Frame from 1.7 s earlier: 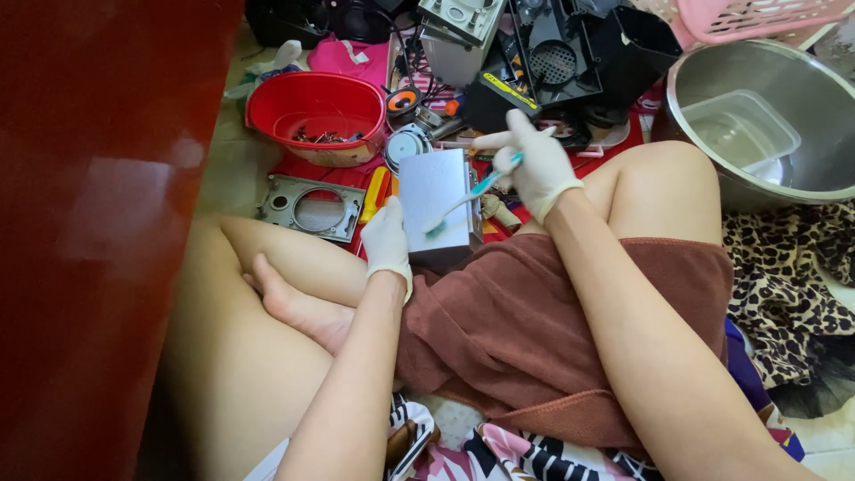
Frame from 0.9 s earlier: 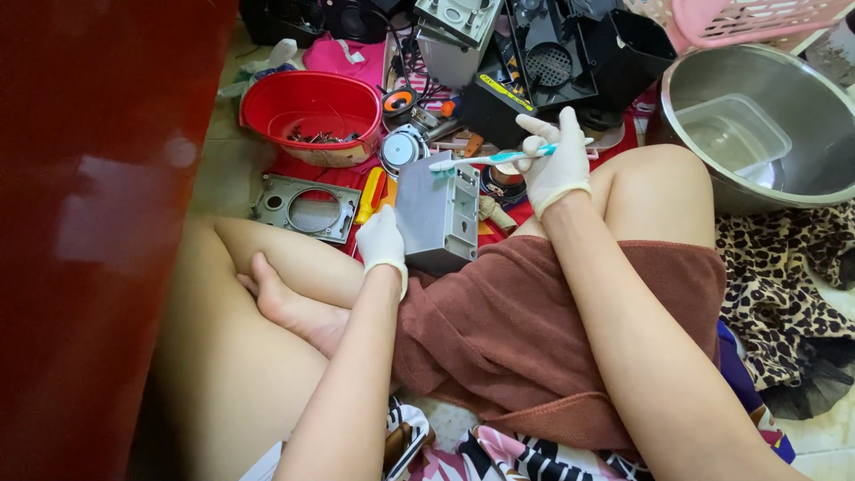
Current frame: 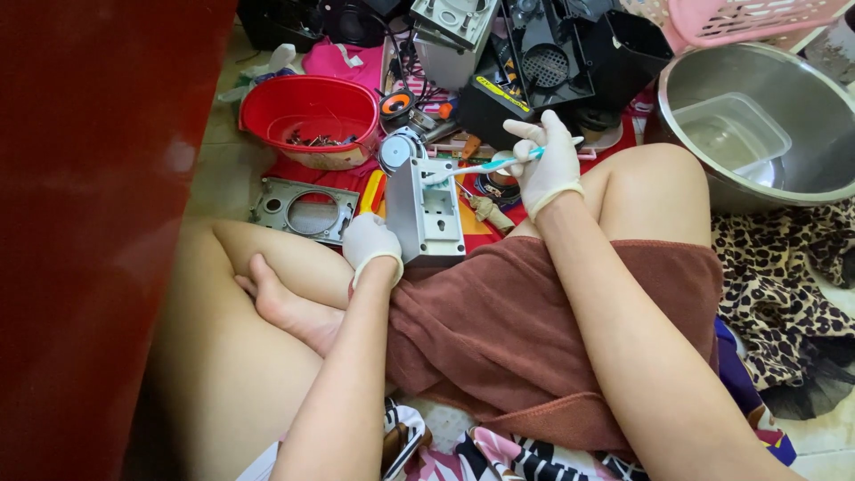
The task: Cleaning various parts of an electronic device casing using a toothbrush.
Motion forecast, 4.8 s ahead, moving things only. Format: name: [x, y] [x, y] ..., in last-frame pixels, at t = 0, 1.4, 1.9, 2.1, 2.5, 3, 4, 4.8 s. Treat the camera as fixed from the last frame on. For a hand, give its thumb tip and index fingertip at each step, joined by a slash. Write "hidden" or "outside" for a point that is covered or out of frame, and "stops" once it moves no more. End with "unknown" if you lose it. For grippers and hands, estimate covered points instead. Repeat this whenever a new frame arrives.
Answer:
teal and white toothbrush: [500, 163] [474, 169] [475, 166] [475, 166] [478, 168] [477, 168] [479, 165] [476, 156]
left hand: [385, 225]/[384, 221] [444, 207]/[386, 172] stops
right hand: [555, 108]/[510, 120] [474, 122]/[448, 142] [476, 119]/[450, 142] [476, 120]/[450, 143] [476, 120]/[449, 146] [475, 119]/[449, 147] [485, 114]/[456, 141] [481, 119]/[459, 131]

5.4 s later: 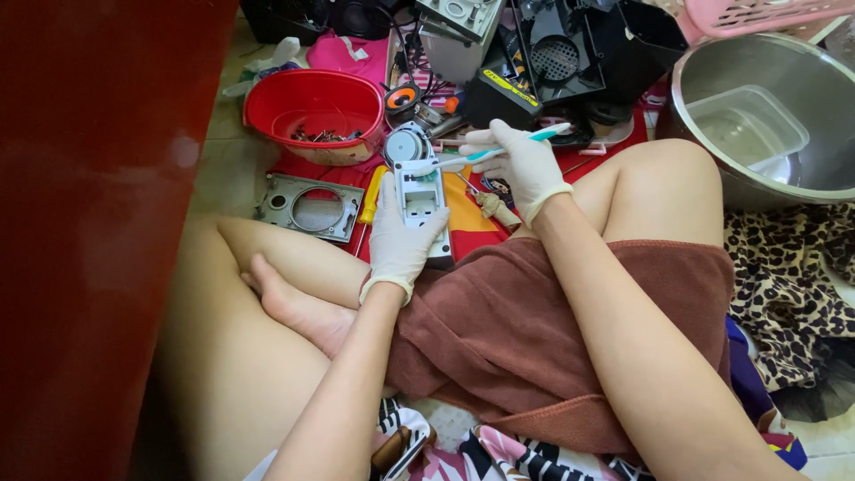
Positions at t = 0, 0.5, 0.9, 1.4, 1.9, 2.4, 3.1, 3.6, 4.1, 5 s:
teal and white toothbrush: [486, 152] [484, 154] [483, 153] [479, 155] [490, 151] [476, 152] [479, 149] [481, 149] [516, 149] [505, 160]
left hand: [446, 202]/[388, 168] [445, 202]/[388, 167] [447, 202]/[390, 167] [447, 202]/[388, 167] [447, 202]/[389, 169] [446, 203]/[389, 170] [446, 203]/[389, 169] [445, 205]/[388, 172] [444, 205]/[387, 171] [420, 191]/[394, 174]
right hand: [494, 115]/[468, 132] [490, 118]/[465, 129] [489, 117]/[465, 127] [474, 119]/[458, 133] [498, 115]/[470, 126] [470, 125]/[455, 128] [474, 112]/[462, 122] [477, 112]/[463, 125] [538, 111]/[502, 136] [518, 107]/[492, 149]

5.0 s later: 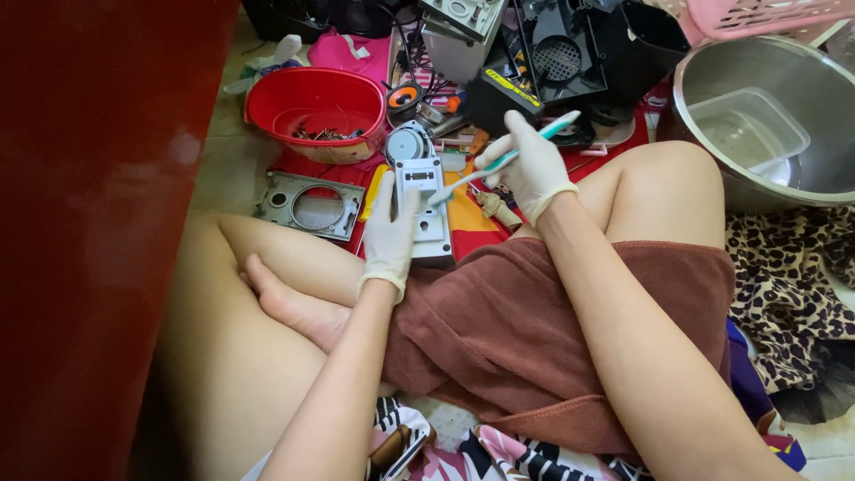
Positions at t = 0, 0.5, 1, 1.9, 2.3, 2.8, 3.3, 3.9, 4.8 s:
teal and white toothbrush: [504, 160] [491, 158] [477, 167] [461, 192] [464, 194] [473, 182] [481, 175] stops
left hand: [419, 191]/[393, 174] [398, 193]/[388, 173] stops
right hand: [517, 107]/[491, 149] [502, 111]/[475, 148] [471, 124]/[455, 159] [444, 152]/[439, 186] [448, 153]/[444, 185] [462, 139]/[457, 168] [478, 133]/[465, 162] stops

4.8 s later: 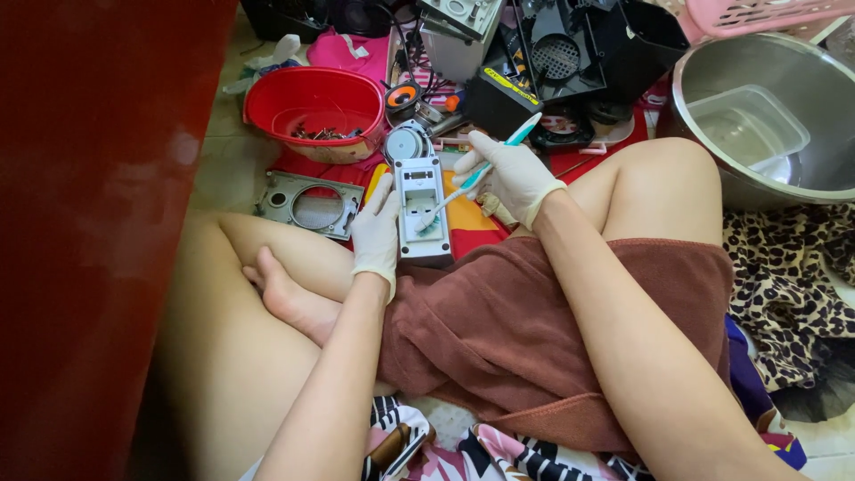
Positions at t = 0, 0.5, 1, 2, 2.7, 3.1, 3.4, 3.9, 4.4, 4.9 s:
right hand: [474, 131]/[460, 163] [476, 131]/[463, 163] [480, 128]/[462, 158] [489, 123]/[468, 157] [461, 146]/[456, 177] [462, 143]/[455, 174] [467, 143]/[459, 175] [473, 144]/[465, 173] [493, 136]/[477, 164] [472, 146]/[465, 175]

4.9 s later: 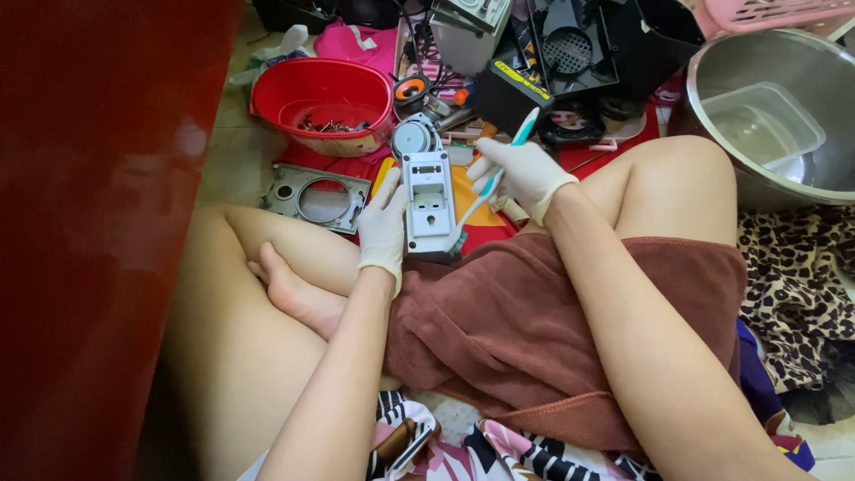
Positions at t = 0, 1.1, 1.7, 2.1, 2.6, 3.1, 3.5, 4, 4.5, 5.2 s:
teal and white toothbrush: [492, 183] [519, 154] [516, 162] [514, 158] [529, 142] [527, 147] [518, 155] [520, 145] [502, 144] [471, 167]
left hand: [405, 183]/[395, 166] [407, 186]/[395, 167] [406, 186]/[395, 167] [405, 184]/[395, 167] [406, 185]/[395, 167] [407, 186]/[397, 168] [405, 185]/[394, 167] [407, 187]/[395, 168] [403, 186]/[396, 169] [363, 178]/[389, 167]
right hand: [481, 140]/[473, 169] [543, 106]/[506, 135] [530, 111]/[502, 142] [518, 106]/[517, 138] [554, 90]/[514, 122] [544, 99]/[514, 137] [535, 100]/[508, 147] [544, 99]/[506, 132] [514, 104]/[480, 125] [468, 132]/[454, 152]

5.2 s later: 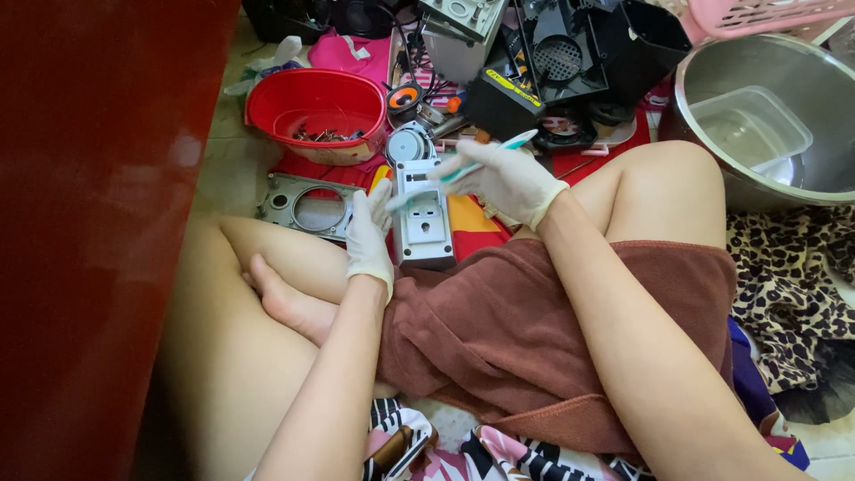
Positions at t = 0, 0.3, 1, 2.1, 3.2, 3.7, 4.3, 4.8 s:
teal and white toothbrush: [461, 172] [469, 157] [453, 189] [455, 185] [455, 189] [455, 186] [460, 179] [465, 173]
right hand: [458, 138]/[444, 158] [469, 123]/[453, 141] [447, 158]/[437, 180] [452, 151]/[446, 171] [448, 153]/[442, 175] [448, 151]/[444, 169] [456, 142]/[451, 158] [464, 136]/[459, 151]

